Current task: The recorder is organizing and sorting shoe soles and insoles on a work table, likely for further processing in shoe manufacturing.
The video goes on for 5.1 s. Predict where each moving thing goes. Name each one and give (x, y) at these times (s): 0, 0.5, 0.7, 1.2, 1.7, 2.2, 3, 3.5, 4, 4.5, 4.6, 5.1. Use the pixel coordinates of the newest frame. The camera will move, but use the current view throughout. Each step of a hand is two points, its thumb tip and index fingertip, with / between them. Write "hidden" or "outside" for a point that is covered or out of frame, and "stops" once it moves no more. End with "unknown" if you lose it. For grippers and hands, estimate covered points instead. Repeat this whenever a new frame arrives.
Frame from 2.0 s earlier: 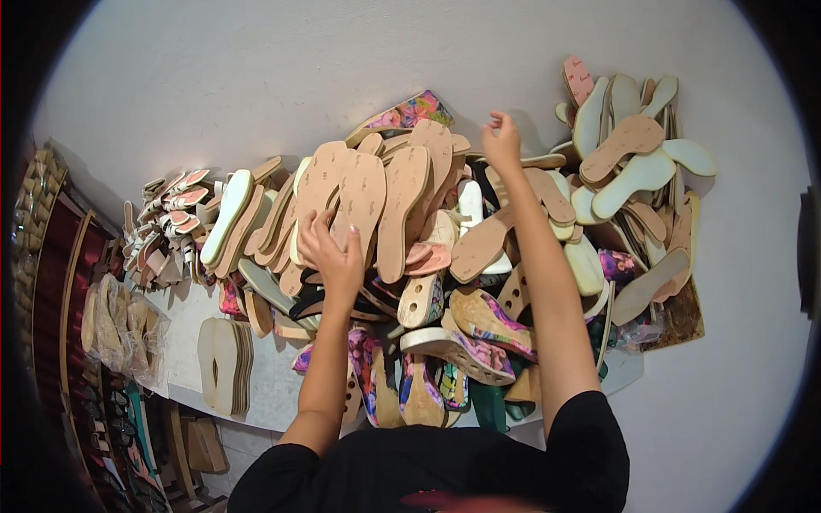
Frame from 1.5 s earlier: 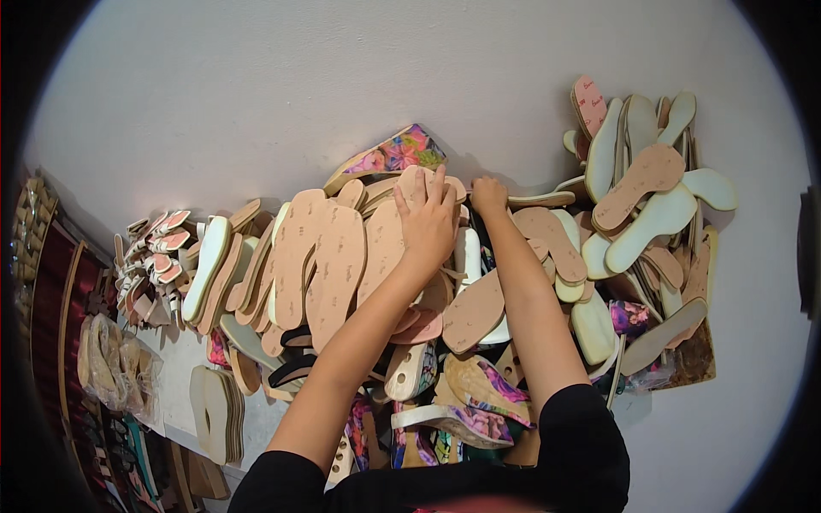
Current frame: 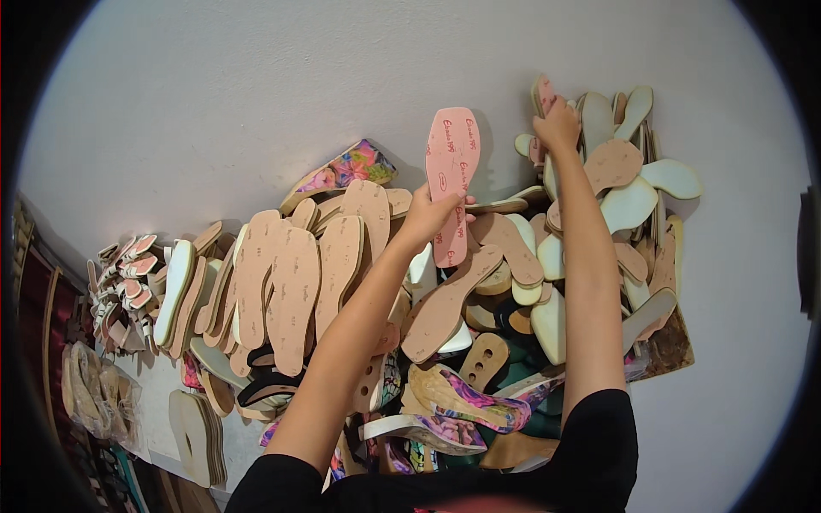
pink-backed grey soles: (450, 173) (436, 165) (388, 177) (262, 329) (178, 401) (168, 416) (182, 423) (181, 427) (184, 426) (194, 425) (197, 426) (204, 428)
bunch of grey soles with pink backing: (544, 105) (529, 87) (469, 165) (297, 317) (225, 410) (203, 422) (213, 424) (214, 422) (217, 422) (235, 422) (239, 424) (241, 433)
left hand: (461, 192)/(462, 186) (448, 187)/(450, 182) (414, 206)/(413, 193) (305, 389)/(298, 342) (188, 427)/(204, 407) (181, 442)/(191, 427) (198, 454)/(172, 423) (198, 458)/(174, 430) (200, 456)/(174, 429) (197, 440)/(185, 423) (203, 441)/(190, 423) (212, 446)/(194, 429)
right hand: (540, 119)/(557, 98) (537, 48)/(527, 51) (492, 81)/(447, 100) (271, 299)/(312, 256) (228, 389)/(210, 384) (191, 427)/(207, 406) (202, 428)/(212, 407) (208, 427)/(213, 408) (205, 429)/(216, 409) (222, 415)/(233, 403) (226, 416)/(239, 405) (227, 424)/(241, 410)

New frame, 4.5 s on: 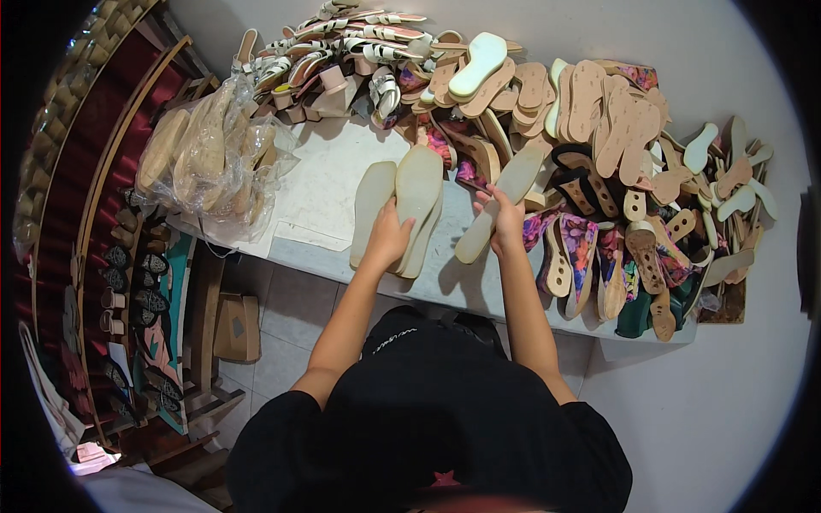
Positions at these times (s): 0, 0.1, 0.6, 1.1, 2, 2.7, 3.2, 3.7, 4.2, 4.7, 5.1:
bunch of grey soles with pink backing: (500, 201) (501, 205) (494, 216) (389, 191) (417, 210) (418, 213) stops
left hand: (411, 218)/(394, 196) (418, 221)/(401, 198) (421, 230)/(400, 207) (380, 209)/(378, 201) (409, 224)/(403, 213) (394, 191)/(401, 188) unknown
right hand: (496, 188)/(498, 184) (496, 192)/(500, 189) (490, 201)/(497, 195) (404, 188)/(402, 188) (437, 211)/(445, 203) (438, 214)/(446, 199) (455, 217)/(453, 202) (447, 222)/(436, 200) (441, 241)/(435, 219) (454, 238)/(449, 220) (528, 217)/(523, 211)

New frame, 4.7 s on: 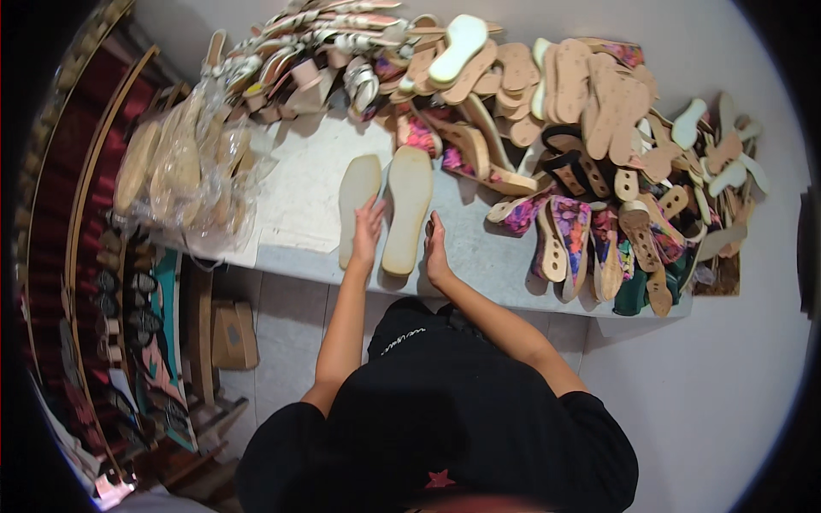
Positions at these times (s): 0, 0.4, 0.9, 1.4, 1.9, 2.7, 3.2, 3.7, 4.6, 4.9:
white insole with tan back: (688, 123) (688, 123) (688, 123) (690, 120) (687, 111) (671, 130) (684, 151) (685, 158) stops
tan printed insole: (722, 155) (722, 155) (722, 155) (722, 155) (720, 142) (689, 145) (678, 155) stops
wide white insole with tan back: (726, 177) (726, 177) (726, 177) (726, 177) (726, 177) (726, 177) (731, 181) (690, 144) hidden hidden
grey sole with pink printed back: (722, 241) (722, 241) (722, 241) (722, 241) (722, 241) (722, 241) (722, 241) (729, 226) (683, 166) (650, 141)
thin tan insole: hidden hidden hidden hidden hidden (713, 249) (713, 249) (713, 249) (694, 241) (689, 238)
left hand: (354, 206)/(375, 195) (429, 146)/(425, 131) (620, 171)/(620, 164) (675, 138)/(665, 124) (671, 119)/(664, 111) (640, 129)/(633, 124) (664, 163)/(658, 144) (682, 163)/(674, 153) (691, 185)/(687, 175) (657, 150)/(653, 145)
right hand: (440, 230)/(433, 211) (515, 203)/(509, 196) (672, 219)/(669, 213) (715, 176)/(718, 174) (699, 148)/(717, 147) (684, 162)/(697, 150) (712, 186)/(721, 183) (727, 220)/(742, 229) (703, 236)/(715, 228) (689, 251)/(693, 248)

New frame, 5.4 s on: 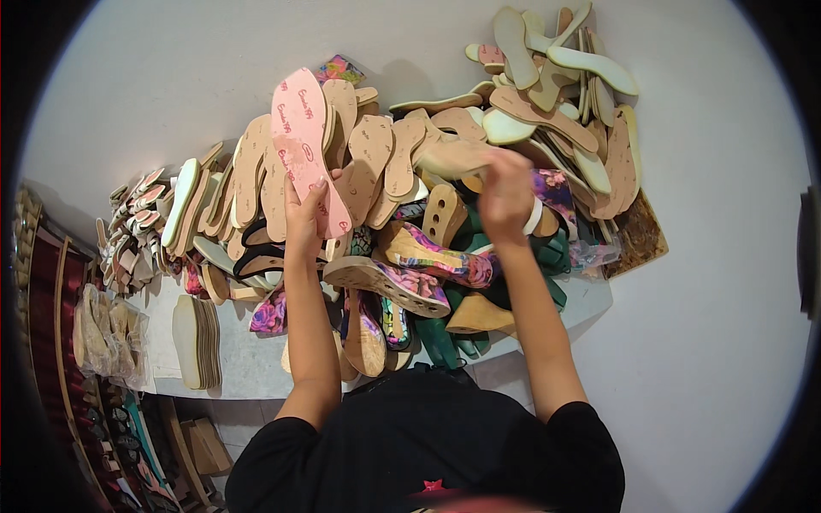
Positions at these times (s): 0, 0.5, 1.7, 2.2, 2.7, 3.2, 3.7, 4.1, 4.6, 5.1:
grey sole with pink printed back: (308, 151) (390, 125) (355, 122) (348, 135) (264, 173) (283, 185) (358, 155) (361, 149) (326, 155) (346, 148)
tan insole with dark logos: hidden hidden (433, 48) (412, 109) (336, 145) (362, 163) (273, 127) stops
grey sole with yellow stain: (514, 46) (514, 46) (416, 63) (412, 145) (323, 193) (337, 212) (396, 186) (390, 182) (372, 178) (384, 177)
left hand: (321, 179)/(311, 161) (389, 149)/(388, 130) (381, 142)/(384, 133) (379, 146)/(380, 133) (293, 193)/(295, 177) (290, 211)/(310, 196) (349, 181)/(371, 170) (358, 173)/(375, 162) (333, 174)/(348, 163) (349, 171)/(364, 160)
right hand: (491, 172)/(484, 157) (458, 84)/(468, 69) (487, 51)/(482, 37) (449, 138)/(461, 132) (389, 164)/(393, 151) (356, 137)/(357, 130) (455, 63)/(465, 55) (479, 71)/(480, 69) (474, 79)/(473, 78) (467, 85)/(472, 86)

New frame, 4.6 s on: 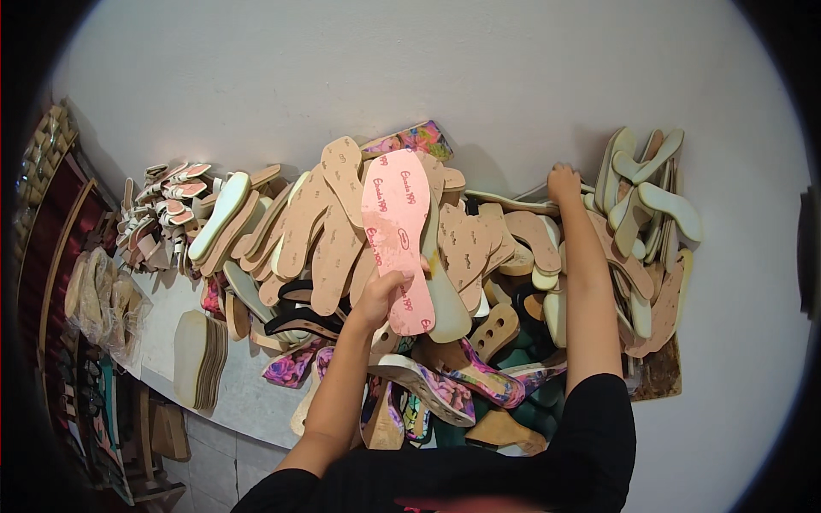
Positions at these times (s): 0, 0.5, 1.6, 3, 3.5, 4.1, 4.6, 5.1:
short stack of grey soles: hidden hidden hidden (128, 379) (128, 379) (128, 379) (114, 361) (138, 350)
grey sole with pink printed back: (399, 240) (423, 236) (425, 239) (193, 324) (149, 347) (139, 351) (144, 326) (176, 337)
grey sole with yellow stain: (443, 285) (471, 251) (456, 232) (89, 389) (82, 385) (84, 378) (85, 343) (115, 359)
grey rubber sole: (539, 195) (531, 199) (518, 185) (206, 336) (203, 357) (185, 363) (161, 354) (176, 346)
left hand: (407, 275)/(424, 263) (426, 277)/(442, 267) (432, 278)/(449, 261) (197, 342)/(215, 329) (155, 358)/(167, 351) (143, 359)/(151, 347) (147, 333)/(157, 329) (180, 351)/(175, 330)
right hand: (556, 183)/(555, 180) (545, 184)/(548, 185) (535, 179)/(536, 181) (214, 354)/(229, 332) (213, 360)/(220, 345) (200, 366)/(205, 344) (164, 368)/(188, 350) (187, 362)/(201, 345)

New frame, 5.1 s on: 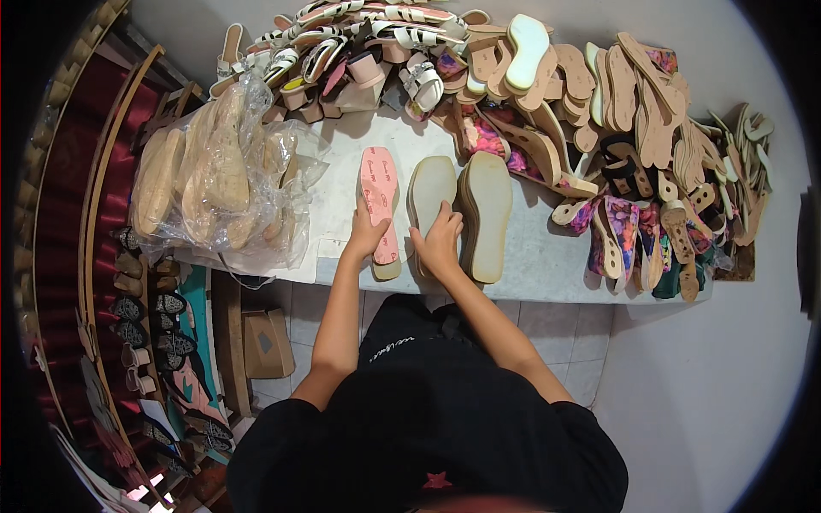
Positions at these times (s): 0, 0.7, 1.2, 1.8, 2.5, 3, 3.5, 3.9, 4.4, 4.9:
grey sole with pink printed back: (378, 201) (372, 204) (372, 204) (372, 204) (372, 200) (343, 175) (474, 193) (492, 210) stops
grey sole with yellow stain: (387, 244) (381, 221) stops
left hand: (389, 220)/(369, 194) (406, 210)/(409, 202) (398, 209)/(407, 197) (400, 207)/(412, 195) (391, 218)/(360, 196) (363, 210)/(356, 191) (464, 205)/(472, 195) (459, 199)/(458, 182) (466, 207)/(463, 187) (464, 208)/(458, 188)
right hand: (415, 231)/(449, 201) (422, 231)/(447, 205) (427, 236)/(445, 206) (438, 220)/(454, 208) (414, 234)/(436, 208) (417, 228)/(425, 207) (486, 216)/(493, 201) (508, 229)/(513, 214) stops

